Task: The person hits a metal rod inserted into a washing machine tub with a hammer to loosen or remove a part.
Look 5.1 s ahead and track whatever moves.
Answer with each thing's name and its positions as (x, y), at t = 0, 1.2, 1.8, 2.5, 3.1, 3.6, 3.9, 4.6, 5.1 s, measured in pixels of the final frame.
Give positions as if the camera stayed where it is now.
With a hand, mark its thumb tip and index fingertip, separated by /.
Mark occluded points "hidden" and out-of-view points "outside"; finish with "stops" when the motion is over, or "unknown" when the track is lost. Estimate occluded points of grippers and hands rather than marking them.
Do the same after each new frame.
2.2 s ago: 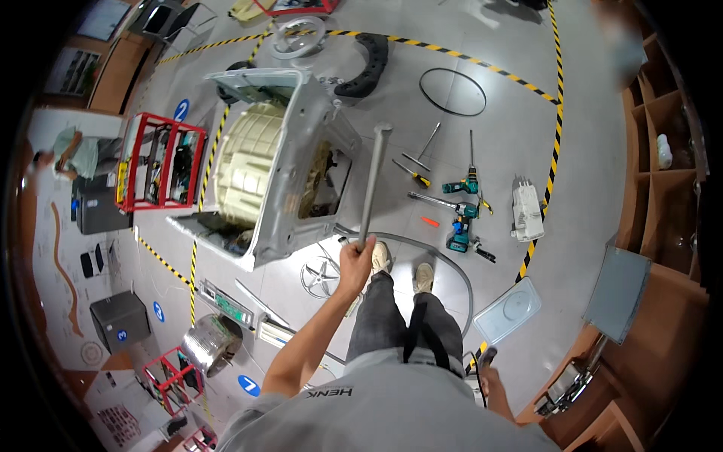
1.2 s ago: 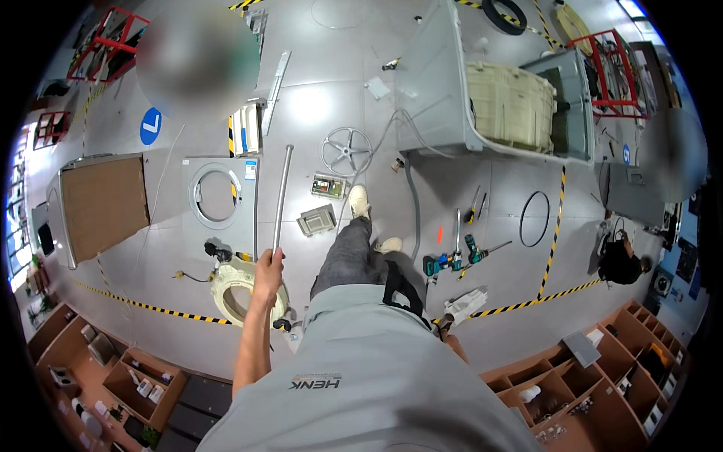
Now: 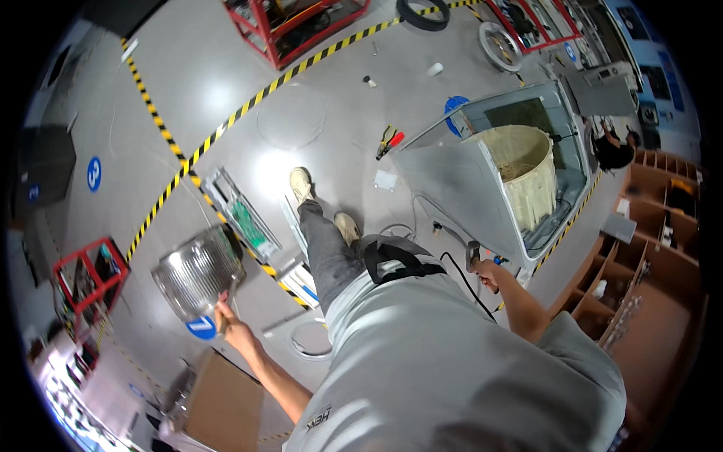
long steel rod: (223, 313) outside (548, 40) (542, 72) (544, 67) (492, 108) (488, 130) (487, 142) (486, 143)
sledgehammer with short wooden handle: (476, 260) (392, 185) (380, 47) (480, 59) (491, 50) (466, 76) (470, 114) (457, 131) (458, 131)
left hand: (221, 298)/(230, 296) outside (550, 44)/(541, 40) (541, 67)/(537, 67) (547, 81)/(538, 60) (501, 111)/(490, 101) (490, 133)/(484, 124) (499, 156)/(494, 148) (498, 159)/(495, 150)
right hand: (472, 265)/(478, 270) (382, 181)/(377, 183) (380, 40)/(371, 32) (488, 52)/(476, 48) (502, 46)/(494, 47) (476, 70)/(472, 73) (478, 106)/(473, 109) (464, 129)/(458, 131) (465, 130)/(459, 131)

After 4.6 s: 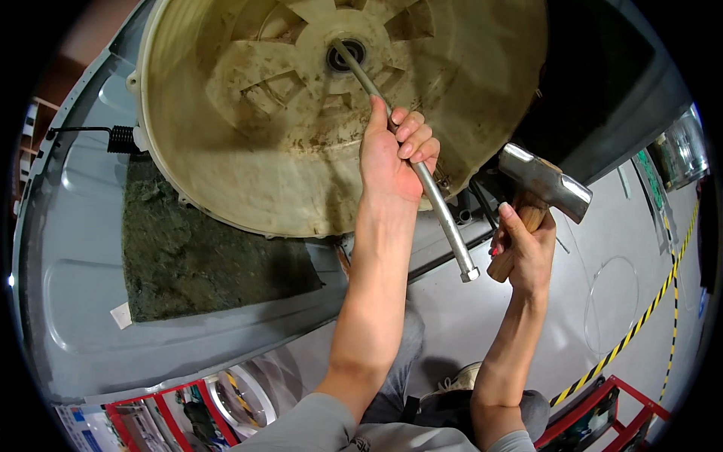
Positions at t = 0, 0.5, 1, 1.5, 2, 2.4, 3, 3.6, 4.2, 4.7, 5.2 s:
long steel rod: (411, 156) (415, 153) (414, 148) (429, 130) (427, 130) (430, 127) (425, 129) (427, 132) (430, 132) (432, 132) (418, 138)
sledgehammer with short wooden handle: (535, 201) (531, 200) (525, 196) (565, 240) (576, 358) (568, 351) (562, 352) (556, 332) (557, 325) stops
left hand: (379, 100)/(400, 121) (381, 96)/(397, 115) (374, 91)/(391, 105) (375, 71)/(396, 80) (374, 73)/(395, 83) (374, 72)/(394, 81) (369, 70)/(385, 76) (370, 72)/(390, 80) unknown
right hand: (507, 207)/(514, 205) (501, 206)/(509, 207) (494, 205)/(503, 204) (533, 235)/(537, 230) (535, 351)/(543, 324) (524, 336)/(531, 320) (517, 339)/(523, 324) (521, 313)/(528, 296) (523, 310)/(525, 296) (526, 309)/(531, 287) (526, 306)/(531, 290)

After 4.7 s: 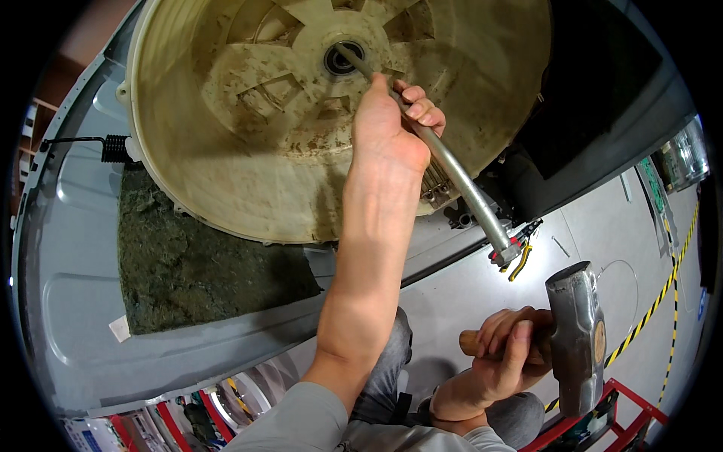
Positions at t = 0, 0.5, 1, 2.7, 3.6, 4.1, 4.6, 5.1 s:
long steel rod: (432, 139) (417, 146) (418, 143) (437, 135) (448, 149) (465, 177) (510, 213) (478, 179)
sledgehammer with short wooden handle: (556, 339) (555, 341) (557, 404) (536, 395) (576, 346) (583, 298) (587, 287) (567, 299)
left hand: (380, 80)/(404, 89) (372, 80)/(388, 89) (369, 76)/(383, 85) (383, 76)/(399, 87) (447, 117)/(431, 145) (488, 140)/(462, 153) (510, 187)/(464, 149) (413, 98)/(461, 106)
right hand: (524, 324)/(531, 301) (524, 320)/(530, 304) (532, 391)/(546, 363) (505, 372)/(510, 354) (562, 320)/(558, 314) (554, 301)/(576, 244) (551, 261)/(559, 257) (531, 267)/(539, 258)

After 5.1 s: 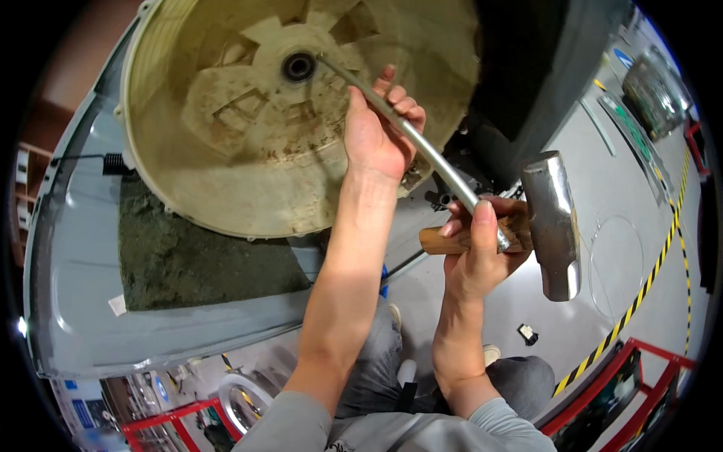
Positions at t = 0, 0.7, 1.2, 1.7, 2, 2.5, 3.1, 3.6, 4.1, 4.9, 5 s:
long steel rod: (416, 138) (358, 123) (359, 122) (356, 121) (358, 120) (385, 117) (380, 110) (374, 112) (383, 113) stops
sledgehammer with short wooden handle: (531, 229) (461, 198) (457, 196) (454, 191) (455, 187) (498, 227) (563, 406) (533, 353) (495, 297) (476, 272) (476, 272)
left hand: (354, 87)/(394, 83) (322, 82)/(328, 87) (318, 84)/(330, 86) (313, 84)/(324, 84) (313, 83)/(325, 84) (313, 76)/(328, 76) (311, 76)/(325, 74) (308, 77)/(322, 77) (310, 75)/(325, 73) stops
right hand: (480, 203)/(491, 195) (406, 194)/(424, 173) (405, 187)/(422, 174) (399, 182)/(416, 165) (396, 177)/(415, 163) (463, 224)/(478, 203) (545, 421)/(544, 366) (505, 324)/(491, 314) (452, 279)/(470, 260) (431, 265)/(447, 248) (432, 265)/(448, 247)

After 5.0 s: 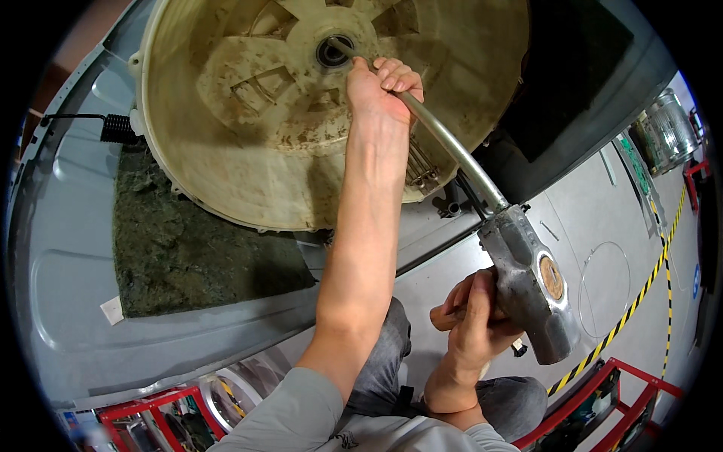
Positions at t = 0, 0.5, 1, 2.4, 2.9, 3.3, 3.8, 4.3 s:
long steel rod: (426, 116) (421, 116) (421, 108) (409, 155) (410, 154) (410, 152) (370, 171) (355, 174)
sledgehammer with short wooden handle: (517, 290) (535, 317) (568, 348) (536, 283) (531, 281) (528, 277) (497, 290) (502, 284)
left hand: (355, 60)/(377, 64) (351, 59)/(375, 63) (348, 59)/(371, 62) (371, 100)/(392, 114) (368, 100)/(390, 112) (366, 94)/(388, 109) (355, 104)/(372, 122) (350, 107)/(368, 124)
right hand: (476, 280)/(491, 264) (503, 303)/(511, 284) (541, 327)/(530, 318) (518, 264)/(514, 264) (515, 263)/(509, 261) (507, 259)/(503, 259) (469, 281)/(475, 266) (480, 277)/(484, 265)

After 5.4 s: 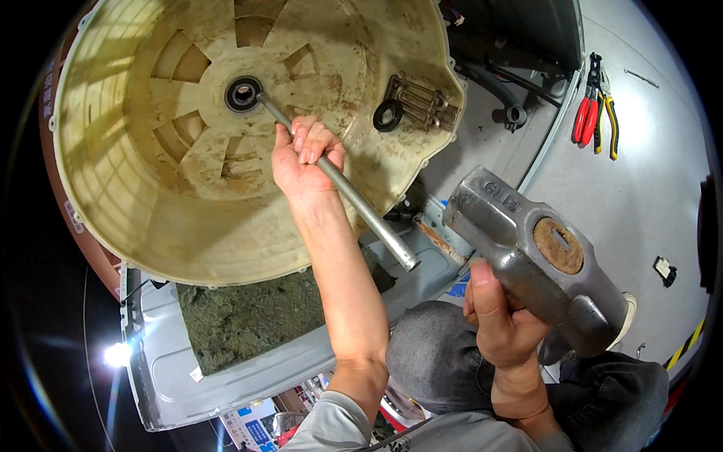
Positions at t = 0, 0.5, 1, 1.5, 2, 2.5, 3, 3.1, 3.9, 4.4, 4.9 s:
long steel rod: hidden (337, 164) (349, 156) (342, 162) (342, 161) (337, 165) (330, 167) (331, 168) (329, 166) (352, 126) (358, 115)
sledgehammer with short wooden handle: (533, 269) (515, 284) (514, 297) (496, 281) (494, 285) (487, 285) (481, 320) (495, 318) (514, 327) (513, 421) outside
right hand: (483, 270)/(489, 255) (461, 284)/(466, 271) (473, 296)/(476, 279) (452, 292)/(453, 276) (450, 292)/(454, 271) (434, 299)/(438, 278) (429, 339)/(420, 317) (437, 332)/(430, 313) (461, 334)/(463, 312) (489, 404)/(500, 377) (471, 410)/(481, 387)

